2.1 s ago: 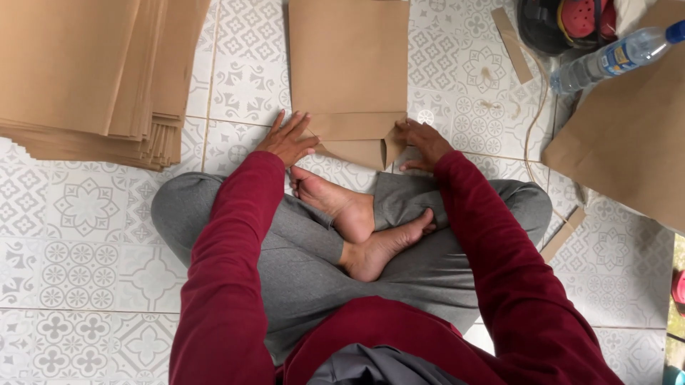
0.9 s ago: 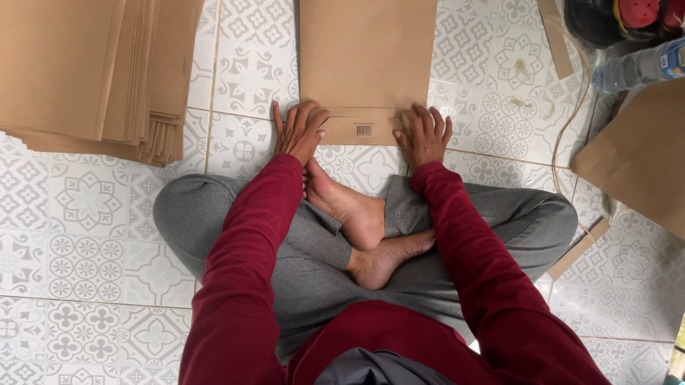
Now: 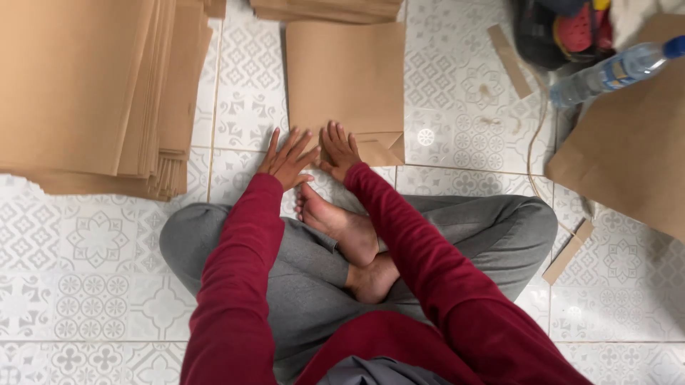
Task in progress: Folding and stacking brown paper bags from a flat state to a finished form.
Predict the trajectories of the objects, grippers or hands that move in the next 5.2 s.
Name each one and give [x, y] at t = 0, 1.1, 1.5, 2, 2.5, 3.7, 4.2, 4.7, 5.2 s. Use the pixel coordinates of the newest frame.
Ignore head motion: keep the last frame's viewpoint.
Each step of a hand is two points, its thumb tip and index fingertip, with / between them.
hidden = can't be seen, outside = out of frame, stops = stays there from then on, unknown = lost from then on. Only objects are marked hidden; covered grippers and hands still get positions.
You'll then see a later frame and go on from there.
brown paper bag: [346, 94] [332, 190] [317, 199] outside outside outside stops
brown paper bag: [66, 80] [66, 80] [66, 80] [66, 80] [66, 80] [66, 80] outside [165, 2] [307, 83]
left hand: [313, 175]/[320, 147] [407, 187]/[420, 153] [401, 167]/[394, 168] outside outside [45, 88]/outside [95, 133]/[54, 135] [291, 13]/outside [381, 115]/[378, 99]
right hand: [316, 162]/[323, 127] [426, 188]/[428, 188] [403, 197]/[406, 194] outside outside [213, 16]/outside [118, 84]/[112, 85] [306, 37]/[311, 46] [372, 122]/[408, 67]

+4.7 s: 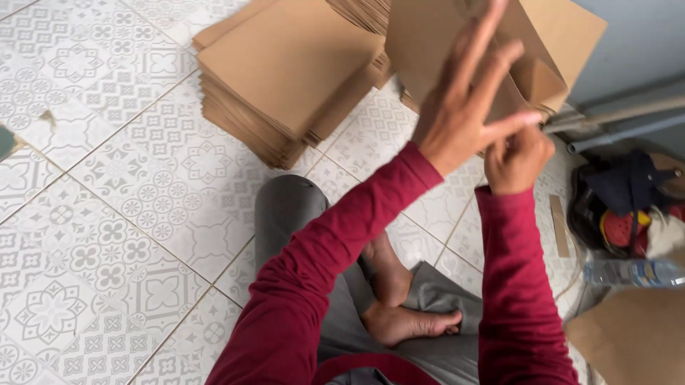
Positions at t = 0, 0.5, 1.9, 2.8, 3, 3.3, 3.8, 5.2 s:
brown paper bag: [471, 64] [516, 149] [534, 163] [529, 157] [540, 159] [537, 159] [529, 156] [551, 156]
left hand: [542, 110]/[525, 45] [518, 204]/[531, 191] [474, 218]/[532, 170] [488, 206]/[490, 196] [498, 205]/[484, 202] [503, 209]/[487, 203] [491, 209]/[489, 206] [512, 220]/[506, 214]
right hand: [503, 126]/[502, 133] [515, 203]/[589, 180] [531, 211]/[539, 190] [513, 216]/[509, 208] [511, 217]/[509, 212] [505, 212]/[510, 214] [522, 225]/[527, 214] [511, 215]/[529, 205]

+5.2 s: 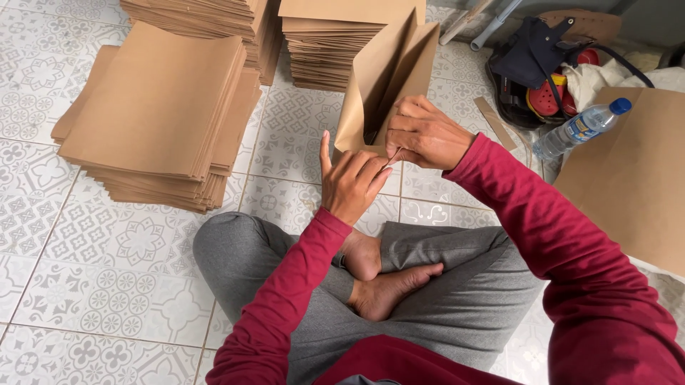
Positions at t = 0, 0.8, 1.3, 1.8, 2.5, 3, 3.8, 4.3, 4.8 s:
brown paper bag: [385, 94] [403, 110] [413, 139] [413, 137] [393, 105] [406, 115] [412, 112] [400, 108] [403, 107]
left hand: [390, 165]/[384, 162] [356, 135]/[331, 99] [358, 133]/[364, 131] [361, 130]/[366, 128] [415, 161]/[410, 106] [403, 168]/[392, 143] [389, 141]/[397, 116] [390, 167]/[393, 142] [390, 161]/[389, 156]
right hand: [384, 163]/[396, 145] [386, 158]/[392, 161] [369, 132]/[369, 117] [385, 102]/[400, 105] [428, 62]/[422, 27] [392, 166]/[388, 101] [426, 153]/[403, 133] [407, 168]/[411, 146] [405, 165]/[410, 157]

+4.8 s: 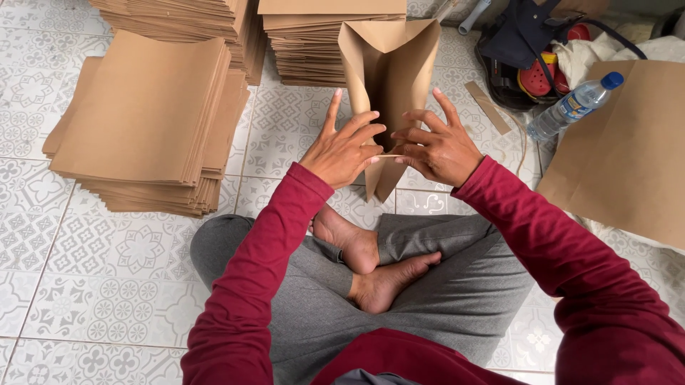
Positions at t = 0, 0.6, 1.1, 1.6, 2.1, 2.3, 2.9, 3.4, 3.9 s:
brown paper bag: [387, 98] [379, 103] [385, 99] [392, 90] [392, 91] [375, 106] [404, 138] [395, 126] [362, 153]
left hand: [378, 154]/[377, 149] [371, 157]/[370, 152] [380, 167]/[382, 161] [390, 161]/[383, 148] [374, 151]/[376, 134] [347, 128]/[317, 89] [354, 127]/[362, 120] [331, 132]/[336, 117] [312, 182]/[323, 173]
right hand: [393, 157]/[397, 148] [400, 154]/[407, 154] [397, 158]/[398, 145] [384, 157]/[394, 141] [388, 147]/[391, 143] [383, 157]/[384, 155] [351, 121]/[353, 109] [393, 100]/[392, 65] [411, 185]/[410, 165]

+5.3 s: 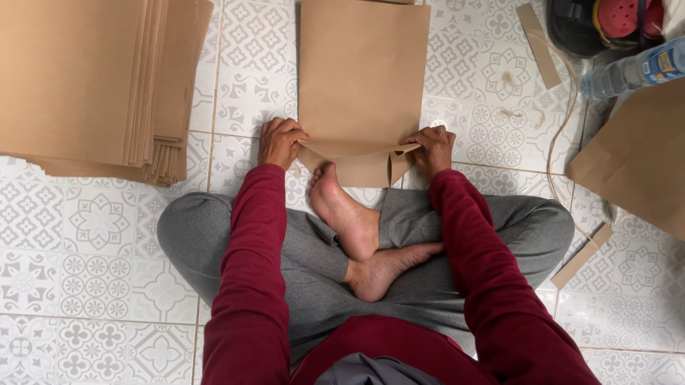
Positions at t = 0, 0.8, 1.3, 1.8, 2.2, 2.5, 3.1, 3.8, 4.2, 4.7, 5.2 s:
left hand: [298, 142]/[304, 142] [308, 122]/[297, 94] [324, 128]/[318, 102] [320, 129]/[318, 103] [320, 130]/[318, 104] [321, 127]/[319, 101] [319, 125]/[324, 123] [316, 163]/[329, 145] [309, 176]/[331, 148] [317, 171]/[328, 142] [324, 159]/[318, 147]
right hand: [408, 145]/[403, 143] [403, 129]/[422, 102] [389, 133]/[393, 108] [402, 131]/[398, 108] [328, 133]/[322, 109] [336, 127]/[331, 103] [404, 125]/[406, 126] [335, 147]/[336, 123] [360, 146]/[355, 121] [392, 178]/[398, 137] [397, 182]/[403, 153]

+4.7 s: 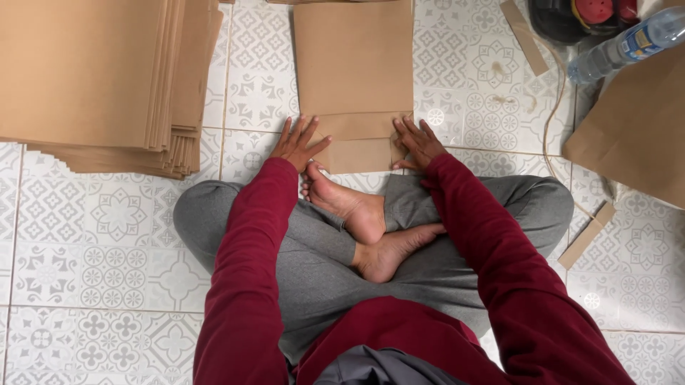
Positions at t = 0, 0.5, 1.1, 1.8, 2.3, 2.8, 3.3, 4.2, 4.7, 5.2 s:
brown paper bag: [355, 86] [355, 83] [353, 76] [350, 76] [346, 70] [365, 85] [361, 155] [379, 4] outside outside
left hand: [319, 167]/[328, 139] [325, 155]/[319, 144] [323, 140]/[316, 135] [312, 143]/[323, 125] [320, 146]/[320, 127] [318, 127]/[320, 124] [381, 161]/[378, 137] [313, 17]/outside outside outside
right hand: [392, 168]/[394, 128] [396, 172]/[401, 143] [391, 133]/[398, 134] [352, 142]/[350, 115] [336, 156]/[331, 121] [411, 135]/[397, 129] [472, 132]/[468, 138] [472, 86]/[481, 72] outside outside

